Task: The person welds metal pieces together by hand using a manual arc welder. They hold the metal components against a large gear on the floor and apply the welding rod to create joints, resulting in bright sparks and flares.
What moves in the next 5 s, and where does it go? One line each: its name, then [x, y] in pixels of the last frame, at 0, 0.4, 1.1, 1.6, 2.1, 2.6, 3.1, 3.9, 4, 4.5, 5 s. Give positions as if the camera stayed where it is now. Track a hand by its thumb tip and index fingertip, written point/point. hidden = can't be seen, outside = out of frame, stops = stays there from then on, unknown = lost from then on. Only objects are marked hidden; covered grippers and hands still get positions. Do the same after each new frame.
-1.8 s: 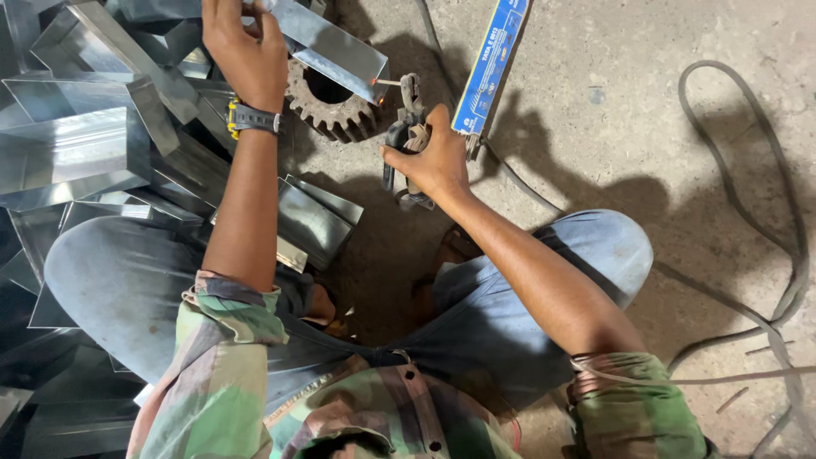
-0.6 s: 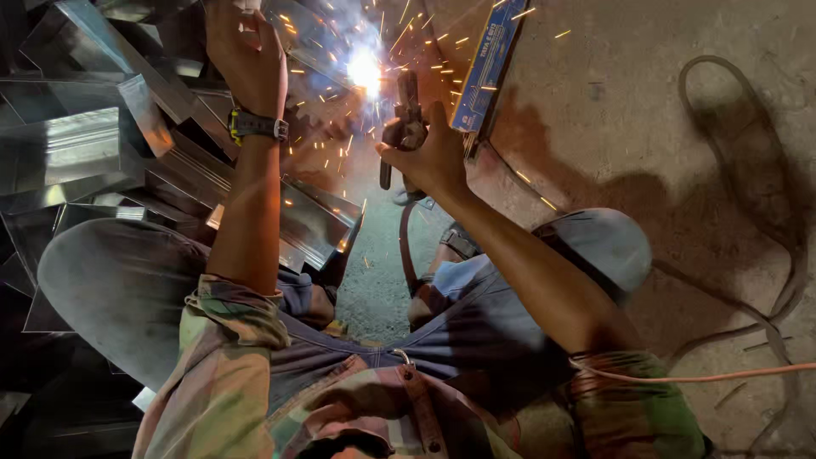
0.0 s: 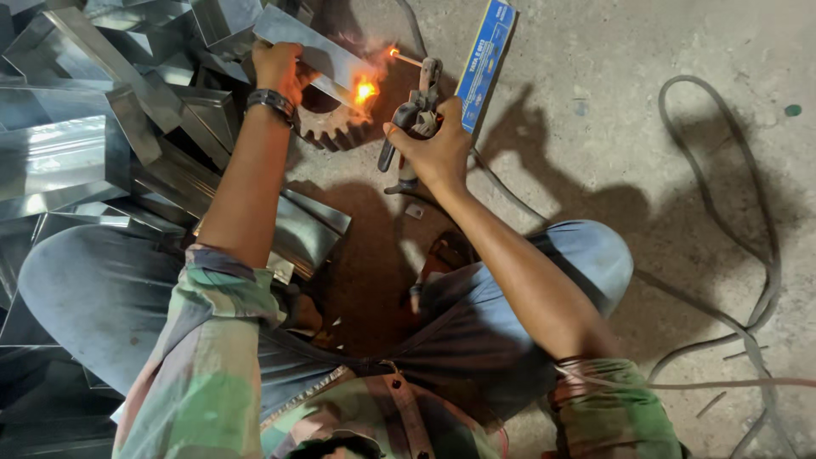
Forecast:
welding electrode holder with rod: [416, 115] [413, 118] [405, 124] [409, 127] [407, 128] [478, 85] [545, 80] [545, 86] [534, 95] [507, 113] [487, 103]
folded sheet-metal box: [319, 57] [324, 81] [324, 88] [324, 88] [324, 88] [326, 98] [345, 131] hidden hidden hidden hidden
folded sheet-metal box: hidden hidden hidden hidden hidden hidden [169, 11] [169, 11] [169, 11] [184, 13] outside
left hand: [297, 41]/[287, 30] [314, 48]/[315, 40] outside outside outside [314, 49]/[299, 43] [336, 147]/[329, 123] [277, 26]/outside [262, 64]/[244, 21] [234, 54]/[235, 61] outside
right hand: [388, 126]/[434, 118] [386, 131]/[429, 124] [380, 140]/[423, 125] [382, 138]/[421, 123] [380, 138]/[418, 121] [461, 74]/[501, 85] [545, 57]/[573, 77] [553, 71]/[570, 89] [554, 72]/[563, 92] [515, 80]/[506, 97] [480, 83]/[502, 89]

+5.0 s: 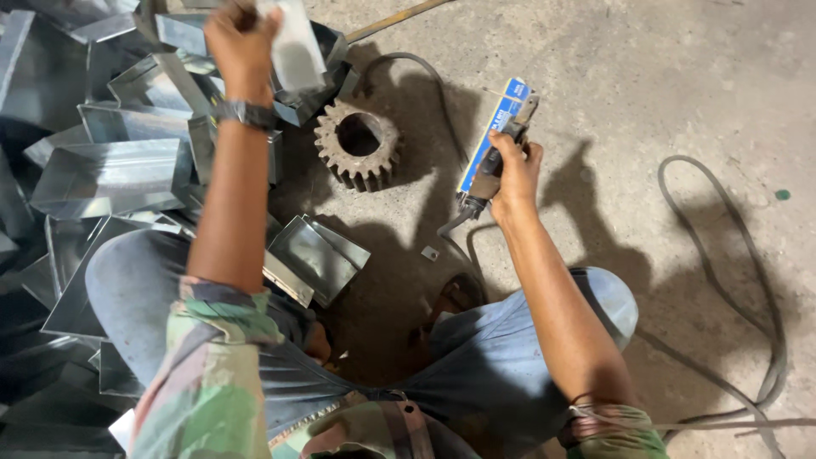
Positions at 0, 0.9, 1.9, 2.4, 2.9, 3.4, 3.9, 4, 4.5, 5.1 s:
welding electrode holder with rod: [500, 153] [436, 158] [432, 154] [432, 160] [429, 164] [432, 163] [455, 152] [459, 154] [449, 162] [437, 170]
folded sheet-metal box: [291, 45] [358, 107] [364, 88] [364, 88] [364, 88] [364, 88] [360, 106] [358, 108] [377, 127] [377, 126]
left hand: [278, 14]/[269, 20] [390, 145]/[381, 138] [254, 84]/[248, 83] [243, 90]/[237, 91] [243, 95]/[236, 93] [251, 90]/[245, 90] [320, 97]/[307, 101] [333, 98]/[319, 103] [374, 108]/[381, 98] [353, 57]/[351, 46]
right hand: [495, 135]/[514, 142] [408, 175]/[454, 153] [402, 175]/[442, 148] [402, 172]/[447, 153] [402, 178]/[449, 158] [403, 178]/[450, 158] [428, 159]/[476, 150] [429, 161]/[476, 158] [419, 172]/[468, 164] [409, 182]/[458, 163]

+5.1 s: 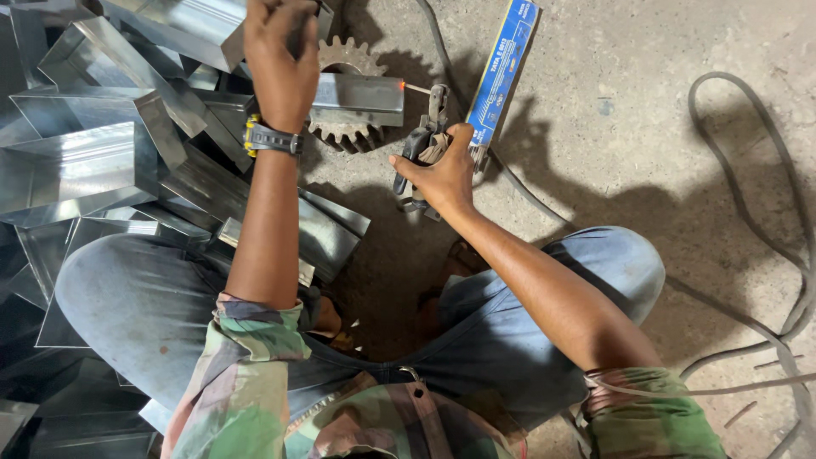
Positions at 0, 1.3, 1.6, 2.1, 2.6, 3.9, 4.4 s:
welding electrode holder with rod: [425, 143] [442, 125] [442, 125] [427, 141] [419, 139] [424, 152] [419, 140]
folded sheet-metal box: [351, 99] [358, 95] [361, 100] [342, 115] [325, 75] hidden [333, 72]
left hand: [312, 19]/[307, 7] [357, 109]/[343, 41] [349, 124]/[342, 92] [316, 89]/[332, 105] [322, 66]/[322, 62] [248, 72]/[237, 66] [248, 66]/[239, 68]
right hand: [394, 159]/[447, 132] [411, 140]/[465, 119] [409, 143]/[459, 127] [395, 150]/[452, 129] [387, 156]/[443, 128] [392, 158]/[437, 134] [390, 160]/[437, 133]

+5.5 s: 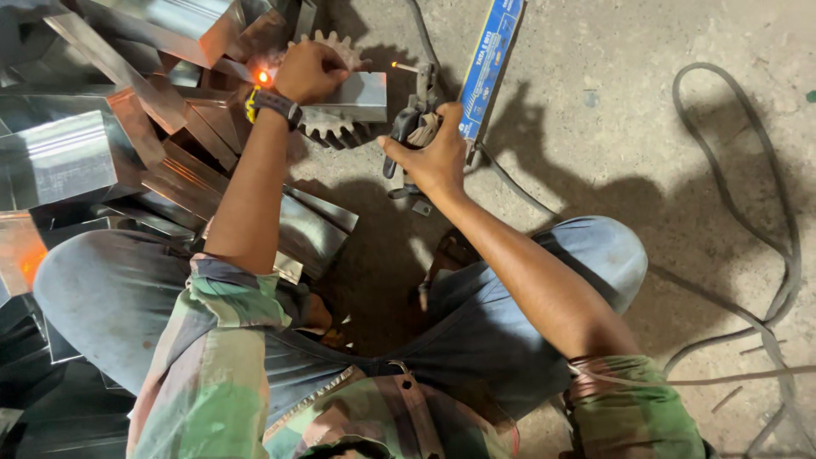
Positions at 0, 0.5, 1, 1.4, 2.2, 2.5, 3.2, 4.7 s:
welding electrode holder with rod: [416, 122] [413, 129] [413, 127] [414, 126] [510, 94] [520, 102] [515, 115] [428, 122]
folded sheet-metal box: [338, 96] [341, 91] [338, 89] [335, 87] [357, 106] [351, 118] hidden hidden
folded sheet-metal box: [168, 23] [168, 23] [168, 23] [168, 23] [168, 23] [168, 23] [168, 23] [350, 54]
left hand: [341, 66]/[337, 59] [335, 49]/[332, 38] outside/[265, 2] outside/[265, 6] [343, 89]/[348, 48] [343, 132]/[351, 115] unknown
right hand: [383, 139]/[439, 110] [381, 147]/[434, 116] [384, 144]/[429, 120] [382, 145]/[431, 120] [483, 79]/[533, 89] [501, 84]/[550, 97] [504, 94]/[552, 103] [399, 140]/[452, 109]

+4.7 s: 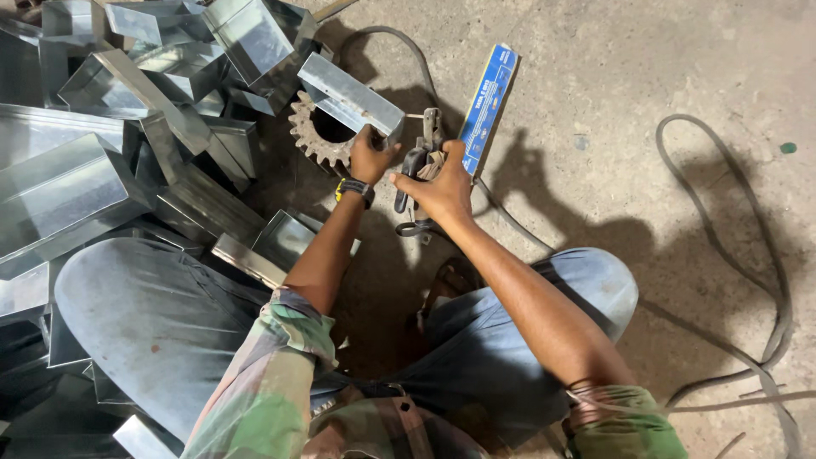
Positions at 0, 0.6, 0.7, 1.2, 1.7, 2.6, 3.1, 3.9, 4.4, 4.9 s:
folded sheet-metal box: [351, 98] [366, 84] [366, 84] [366, 84] [366, 84] [366, 84] [351, 105] [358, 126] [359, 117] [359, 117]
left hand: [398, 145]/[380, 141] [348, 159]/[343, 156] [356, 168]/[350, 166] [334, 152]/[327, 151] [326, 151]/[318, 150] [330, 146]/[322, 146] [339, 88]/[322, 70] [348, 109]/[347, 95] [314, 58]/[308, 45] [322, 59]/[316, 54]
right hand: [395, 177]/[444, 149] [394, 180]/[441, 149] [394, 178]/[441, 148] [396, 178]/[442, 148] [401, 175]/[440, 146] [400, 166]/[447, 142] [394, 167]/[445, 143] [384, 178]/[433, 149] stops

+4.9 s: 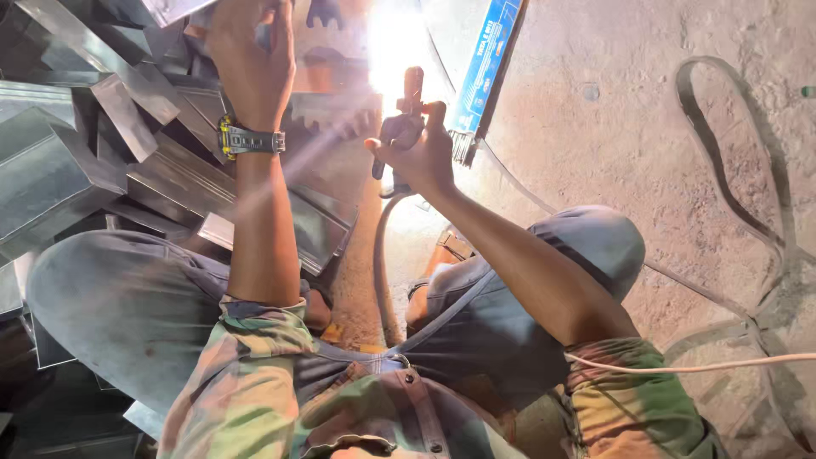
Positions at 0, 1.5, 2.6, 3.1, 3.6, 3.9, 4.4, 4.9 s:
welding electrode holder with rod: [403, 128] [399, 118] [402, 117] [401, 118] [400, 110] [396, 111] [391, 115] [393, 117]
folded sheet-metal box: [331, 74] [316, 92] [314, 60] [314, 60] [314, 60] [301, 65] [304, 65] [308, 60]
left hand: [283, 6]/[275, 1] [288, 59]/[292, 64] [232, 46]/[202, 48] [233, 50]/[210, 47] [246, 58]/[229, 65] [269, 63]/[261, 72] [270, 62]/[256, 65] [241, 54]/[228, 64]

